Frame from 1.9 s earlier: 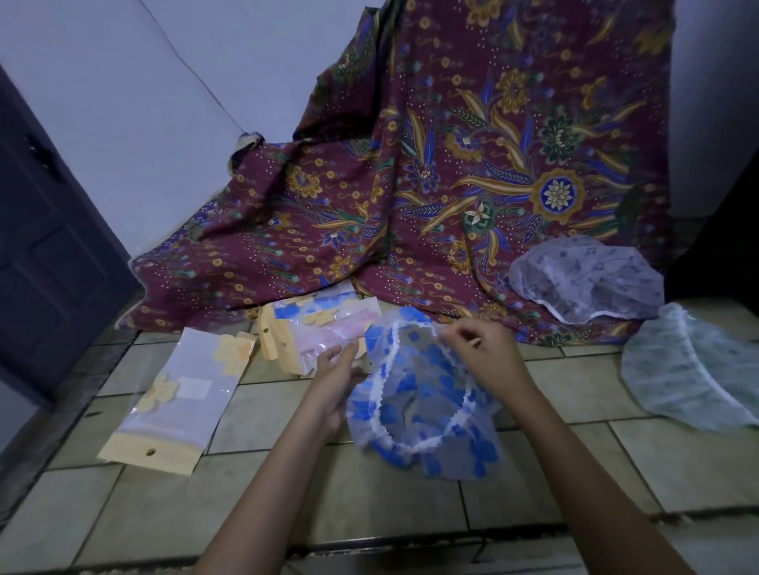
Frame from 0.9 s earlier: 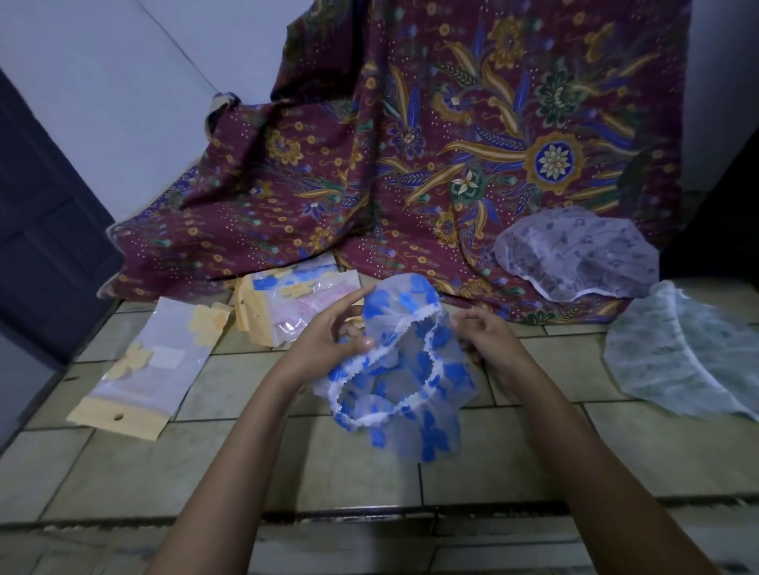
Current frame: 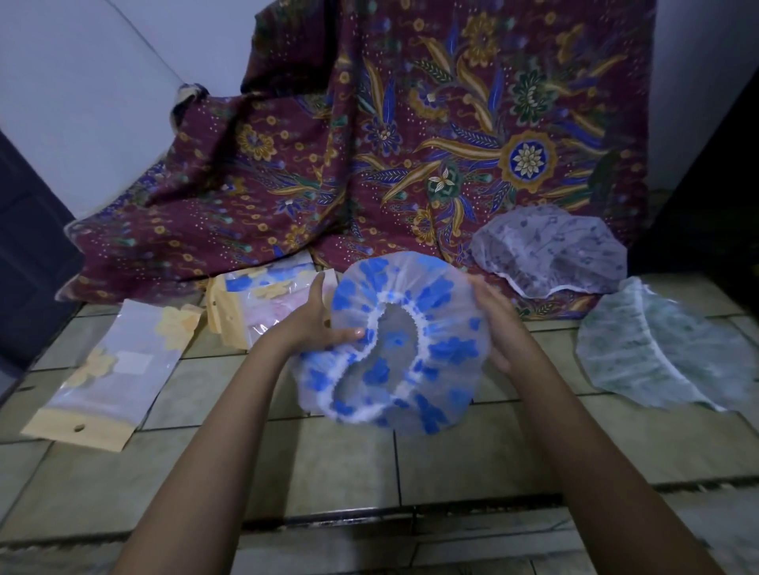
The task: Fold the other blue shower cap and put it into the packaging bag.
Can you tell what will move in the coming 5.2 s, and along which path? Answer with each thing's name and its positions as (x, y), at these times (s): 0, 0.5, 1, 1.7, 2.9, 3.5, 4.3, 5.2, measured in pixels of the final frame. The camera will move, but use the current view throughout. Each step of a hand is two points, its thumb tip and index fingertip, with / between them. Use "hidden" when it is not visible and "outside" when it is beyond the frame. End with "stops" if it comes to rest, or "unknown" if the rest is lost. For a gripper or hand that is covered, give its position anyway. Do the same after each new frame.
blue floral shower cap: (394, 344) (397, 333) (388, 326) (381, 347) (388, 353) (405, 389) (400, 363) (394, 356)
packaged pink shower cap: (279, 311) (279, 311) (279, 311) (263, 311) (278, 295) stops
left hand: (363, 334)/(328, 272) (339, 296)/(338, 309) (284, 311)/(289, 312) (335, 292)/(331, 253) (308, 286)/(301, 298) (367, 305)/(357, 315) (312, 301)/(308, 313) (354, 229)/(340, 259)
right hand: (469, 276)/(444, 273) (465, 324)/(447, 323) (499, 292)/(476, 300) (423, 346)/(422, 332) (486, 299)/(491, 308) (460, 285)/(458, 290) (490, 309)/(494, 331) (476, 291)/(473, 314)

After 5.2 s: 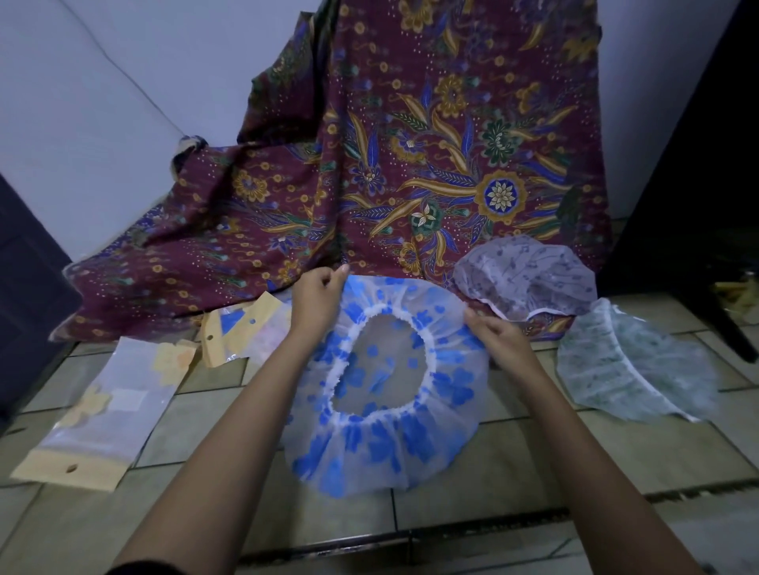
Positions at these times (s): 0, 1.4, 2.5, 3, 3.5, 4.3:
blue floral shower cap: (385, 382) (389, 405) (390, 408) (388, 414) (381, 377) (393, 393)
left hand: (344, 263)/(331, 291) (389, 400)/(368, 351) (270, 460)/(319, 405) (274, 442)/(301, 413) (291, 400)/(271, 430) (380, 414)/(369, 392)
right hand: (459, 317)/(458, 338) (396, 391)/(396, 333) (483, 477)/(443, 383) (481, 417)/(459, 398) (474, 365)/(494, 390) (400, 373)/(394, 355)

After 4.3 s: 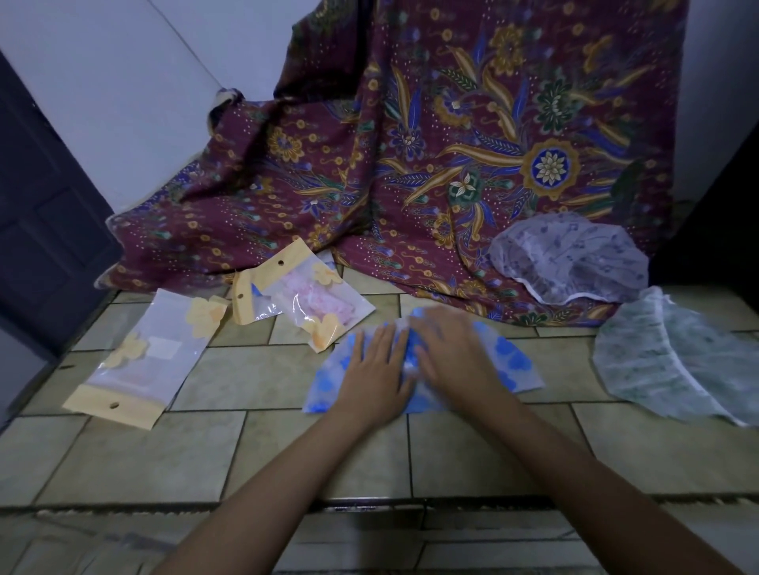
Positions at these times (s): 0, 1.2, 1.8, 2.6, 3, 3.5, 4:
blue floral shower cap: (417, 365) (395, 377) (405, 366) (408, 358) (408, 357) (406, 348) (399, 355)
left hand: (403, 385)/(392, 362) (390, 396)/(362, 356) (429, 458)/(417, 440) (425, 431)/(412, 436) (419, 412)/(407, 427) (421, 419)/(428, 413) (427, 424)/(422, 427)
right hand: (426, 346)/(421, 328) (412, 406)/(405, 391) (440, 452)/(430, 421) (455, 427)/(456, 417) (456, 402)/(455, 410) (447, 400)/(453, 400) (451, 440)/(445, 427)

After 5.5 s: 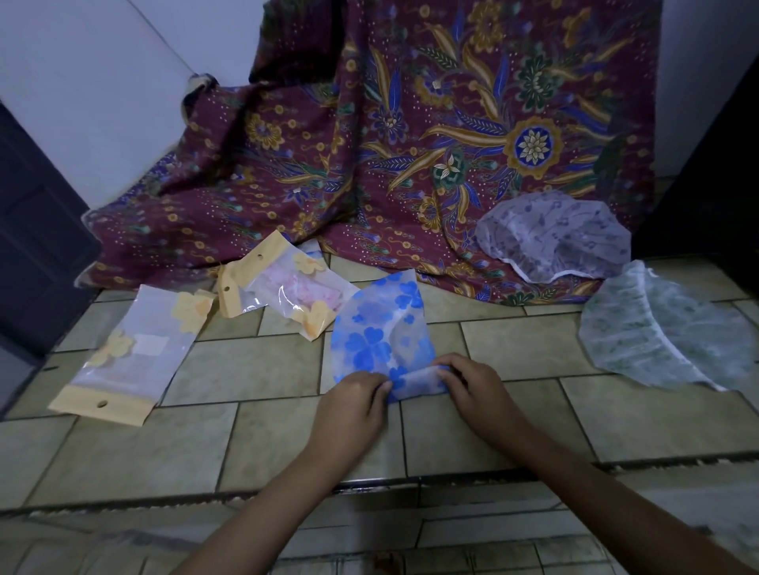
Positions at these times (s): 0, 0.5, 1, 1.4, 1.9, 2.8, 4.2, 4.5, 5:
blue floral shower cap: (384, 336) (386, 336) (386, 335) (385, 331) (392, 341) (395, 343) (400, 328) (400, 329) (405, 334)
left hand: (392, 375)/(390, 386) (380, 391)/(376, 407) (393, 401)/(402, 390) (397, 374)/(397, 374) (382, 347)/(368, 351) (377, 386)/(392, 373) (382, 356)/(395, 340) (393, 370)/(396, 348) (381, 330)/(378, 339)
right hand: (437, 367)/(429, 368) (435, 378)/(428, 370) (426, 397)/(414, 390) (426, 369)/(414, 372) (426, 354)/(422, 350) (419, 406)/(415, 388) (427, 346)/(422, 334) (427, 371)/(412, 361) (424, 330)/(419, 327)

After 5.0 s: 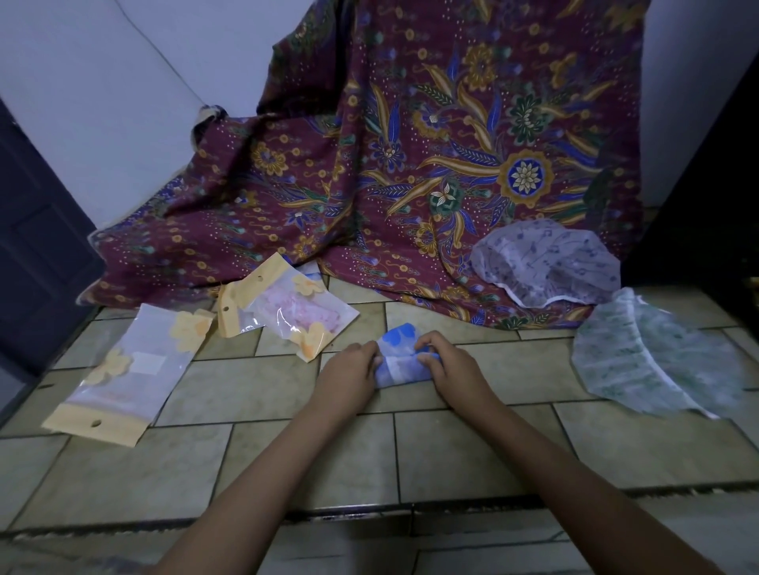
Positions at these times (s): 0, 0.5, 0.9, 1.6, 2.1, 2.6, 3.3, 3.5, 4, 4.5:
blue floral shower cap: (401, 357) (404, 358) (402, 360) (392, 355) (369, 359) (322, 366) (318, 364) (327, 346) (421, 267) (474, 195)
clear packaging bag with yellow header: (132, 373) (132, 373) (132, 373) (132, 373) (132, 373) (128, 377) (106, 395) (107, 357) (291, 259) (379, 329)
left hand: (377, 352)/(374, 361) (382, 375)/(389, 368) (386, 373)/(377, 365) (376, 367)/(384, 349) (358, 357)/(342, 350) (213, 342)/(202, 310) (189, 344)/(191, 327) (177, 305)/(181, 272) (308, 197)/(293, 179) (383, 258)/(382, 260)
right hand: (419, 353)/(415, 350) (420, 368)/(416, 365) (411, 369)/(409, 358) (413, 380)/(405, 364) (391, 351)/(377, 333) (369, 416)/(346, 383) (373, 424)/(349, 382) (362, 358)/(348, 338) (409, 286)/(412, 269) (446, 207)/(448, 193)

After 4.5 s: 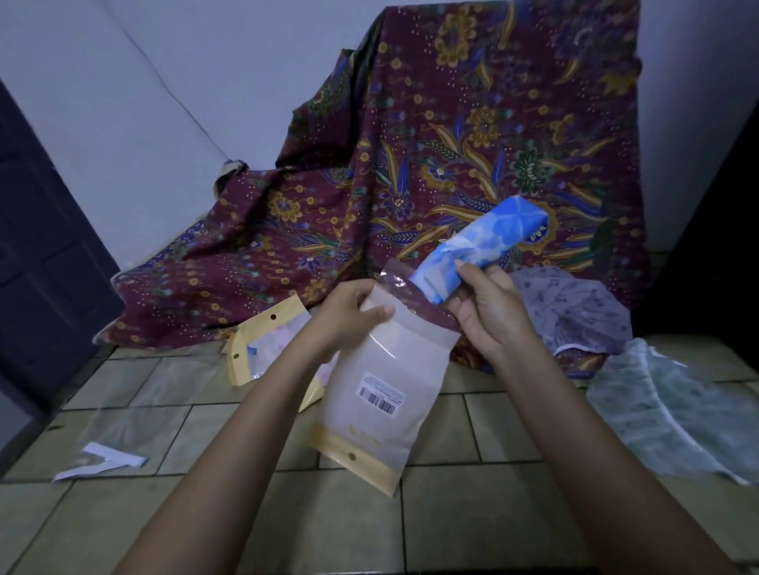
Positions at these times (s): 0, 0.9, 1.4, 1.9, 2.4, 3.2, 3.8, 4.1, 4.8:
blue floral shower cap: (479, 249) (450, 277) (445, 273) (437, 278) (438, 289) (413, 301) (405, 311) hidden hidden
clear packaging bag with yellow header: (385, 385) (424, 391) (416, 386) (405, 395) (395, 396) (376, 411) (381, 410) (386, 394) (384, 396)
left hand: (391, 307)/(390, 310) (420, 326)/(395, 319) (434, 329)/(405, 304) (424, 338)/(402, 284) (424, 339)/(402, 285) (397, 330)/(388, 294) (386, 327)/(374, 302) (384, 318)/(369, 296) (382, 321)/(369, 306)
right hand: (453, 260)/(453, 247) (430, 306)/(429, 287) (430, 299)/(422, 286) (416, 299)/(414, 294) (428, 319)/(424, 308) (399, 333)/(412, 332) (402, 304)/(408, 284) (393, 294)/(402, 329) (390, 357)/(394, 341)

